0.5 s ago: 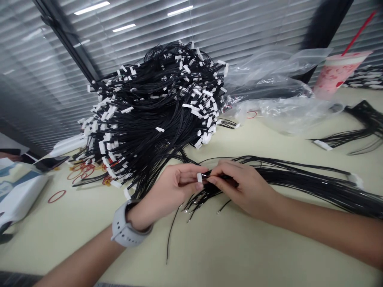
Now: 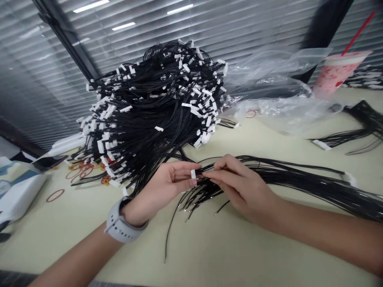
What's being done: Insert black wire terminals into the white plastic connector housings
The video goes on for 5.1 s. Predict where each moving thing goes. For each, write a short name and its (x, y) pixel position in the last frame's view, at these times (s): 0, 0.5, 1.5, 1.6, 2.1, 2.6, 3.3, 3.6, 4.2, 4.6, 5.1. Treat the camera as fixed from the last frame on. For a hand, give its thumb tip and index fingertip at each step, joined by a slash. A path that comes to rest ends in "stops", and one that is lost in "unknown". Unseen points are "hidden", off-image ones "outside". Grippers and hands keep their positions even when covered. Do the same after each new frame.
white plastic connector housing: (193, 175) (194, 176) (200, 187) (200, 186) (199, 181) (200, 182) (201, 180) (200, 178) (199, 182) (201, 184) (201, 184)
left hand: (201, 181)/(202, 167) (201, 183)/(203, 169) (206, 194)/(216, 181) (206, 193)/(215, 180) (205, 189)/(210, 175) (207, 190)/(213, 175) (209, 187)/(216, 174) (207, 186)/(209, 171) (205, 189)/(210, 175) (204, 189)/(212, 178) (206, 190)/(212, 178)
right hand: (218, 178)/(204, 178) (215, 178)/(209, 183) (217, 182)/(207, 191) (216, 182)/(206, 187) (214, 183)/(209, 174) (210, 182)/(209, 175) (214, 180)/(207, 177) (216, 178)/(213, 182) (214, 182)/(214, 189) (213, 184)/(218, 192) (215, 186)/(219, 192)

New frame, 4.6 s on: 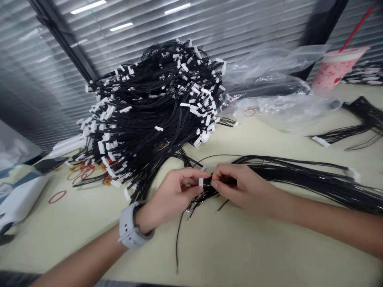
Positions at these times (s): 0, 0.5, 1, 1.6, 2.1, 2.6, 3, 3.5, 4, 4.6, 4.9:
white plastic connector housing: (201, 183) (202, 182) (200, 173) (200, 177) (202, 178) (202, 177) (202, 178) (203, 177) (197, 176) (199, 179) (200, 181)
black wire harness with white end plug: (275, 160) (274, 160) (277, 158) (278, 157) (278, 158) (276, 157) (274, 157) (273, 155) (268, 157) stops
left hand: (205, 188)/(212, 177) (206, 188)/(212, 177) (208, 180)/(207, 167) (208, 178)/(209, 170) (208, 183)/(210, 174) (207, 181)/(209, 175) (206, 182)/(209, 176) (208, 181)/(210, 173) (202, 174)/(202, 168) (205, 180)/(206, 170) (205, 181)/(206, 172)
right hand: (214, 182)/(218, 190) (215, 184)/(219, 189) (215, 175)/(216, 181) (214, 176)/(216, 183) (216, 179)/(218, 187) (216, 179)/(219, 186) (215, 178)/(217, 185) (214, 177)/(217, 184) (219, 172)/(215, 176) (217, 177)/(210, 181) (218, 180)/(211, 188)

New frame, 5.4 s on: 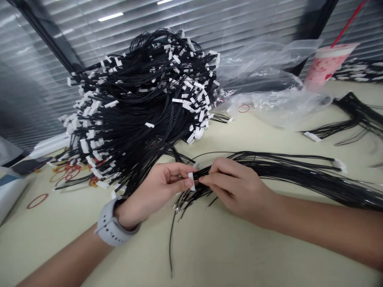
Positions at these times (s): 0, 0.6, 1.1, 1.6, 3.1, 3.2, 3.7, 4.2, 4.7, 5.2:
white plastic connector housing: (191, 181) (195, 181) (189, 174) (194, 180) (195, 182) (191, 177) (189, 174) stops
black wire harness with white end plug: (266, 155) (271, 157) (270, 156) (274, 159) (275, 160) (272, 159) (271, 157) (267, 157) stops
left hand: (198, 182)/(199, 172) (200, 182)/(201, 172) (194, 174)/(197, 165) (199, 179)/(202, 170) (200, 183)/(203, 173) (197, 178)/(200, 169) (195, 174)/(196, 166) stops
right hand: (211, 180)/(202, 186) (207, 185)/(200, 178) (217, 171)/(205, 167) (219, 183)/(209, 183) (211, 183)/(205, 185) (211, 184)/(209, 187) (233, 186)/(226, 195) (213, 176)/(221, 183) (213, 175)/(227, 186) (213, 178)/(231, 187)

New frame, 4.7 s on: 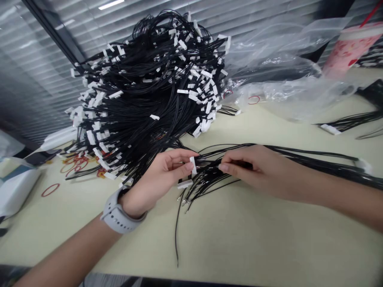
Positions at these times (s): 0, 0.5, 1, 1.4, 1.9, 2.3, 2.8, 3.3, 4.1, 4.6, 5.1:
white plastic connector housing: (193, 165) (193, 166) (196, 169) (199, 171) (202, 173) (204, 174) (196, 165) (196, 167) (200, 173) (199, 169) (198, 173)
black wire harness with white end plug: (278, 148) (279, 149) (282, 149) (285, 149) (286, 148) (286, 148) (287, 141) (287, 148) (288, 148) (291, 147) (290, 150)
left hand: (199, 164)/(201, 156) (198, 165)/(201, 157) (201, 169)/(204, 161) (203, 171)/(207, 163) (206, 173)/(210, 164) (210, 176)/(212, 167) (200, 163)/(204, 156) (203, 166)/(205, 159) (208, 173)/(209, 164) (202, 167)/(205, 158) (204, 172)/(206, 163)
right hand: (221, 167)/(234, 179) (221, 170)/(240, 180) (218, 172)/(236, 182) (215, 173)/(225, 183) (215, 174)/(221, 184) (213, 178)/(217, 187) (220, 160)/(214, 167) (220, 172)/(203, 168) (222, 172)/(218, 180) (223, 173)/(214, 177) (219, 172)/(215, 177)

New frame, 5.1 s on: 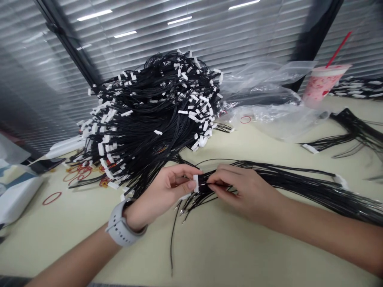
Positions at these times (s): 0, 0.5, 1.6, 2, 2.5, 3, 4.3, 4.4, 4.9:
white plastic connector housing: (196, 183) (198, 183) (197, 183) (197, 183) (198, 180) (204, 189) (188, 177) stops
black wire harness with white end plug: (269, 166) (271, 165) (265, 166) (266, 167) (271, 167) (285, 173) (260, 154) stops
bundle of loose black wires: (282, 179) (282, 179) (282, 179) (282, 179) (282, 179) (276, 181) (277, 171) stops
left hand: (201, 182)/(203, 175) (203, 183)/(204, 176) (202, 182)/(205, 175) (203, 182)/(204, 174) (202, 178)/(204, 169) (206, 195)/(214, 182) (191, 177)/(196, 165) (191, 177)/(196, 165) (190, 174)/(194, 165)
right hand: (214, 183)/(210, 187) (210, 184)/(210, 190) (217, 183)/(206, 178) (216, 185)/(206, 183) (214, 185)/(208, 174) (220, 175)/(215, 185) (215, 173)/(213, 180) (215, 171)/(214, 177) (223, 170)/(230, 180)

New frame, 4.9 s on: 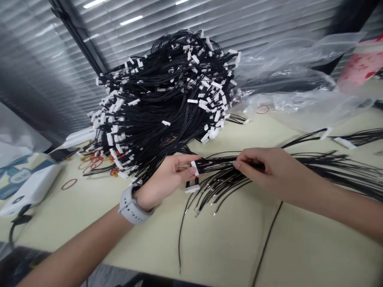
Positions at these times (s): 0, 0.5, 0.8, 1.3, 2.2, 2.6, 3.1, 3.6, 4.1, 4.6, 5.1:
white plastic connector housing: (194, 168) (195, 169) (196, 171) (204, 177) (201, 172) (201, 175) (203, 179) (204, 184) (205, 185) (207, 184) (212, 188)
black wire harness with white end plug: (286, 145) (286, 146) (284, 149) (280, 154) (285, 150) (281, 153) (282, 152) (289, 159) (291, 157) (294, 156) (296, 160)
left hand: (200, 167)/(203, 157) (199, 170)/(203, 159) (201, 172)/(207, 161) (212, 180)/(216, 166) (207, 172)/(210, 162) (206, 176)/(212, 165) (209, 180)/(216, 169) (211, 183)/(218, 172) (213, 185)/(222, 175) (214, 184)/(222, 173) (219, 188)/(229, 176)
right hand: (236, 164)/(243, 175) (233, 165)/(241, 178) (231, 165)/(236, 176) (226, 174)/(223, 176) (234, 164)/(227, 168) (231, 173)/(231, 179) (229, 173)/(227, 178) (234, 182)/(235, 188) (232, 180)/(233, 190) (233, 179)/(233, 186) (229, 181)/(231, 187)

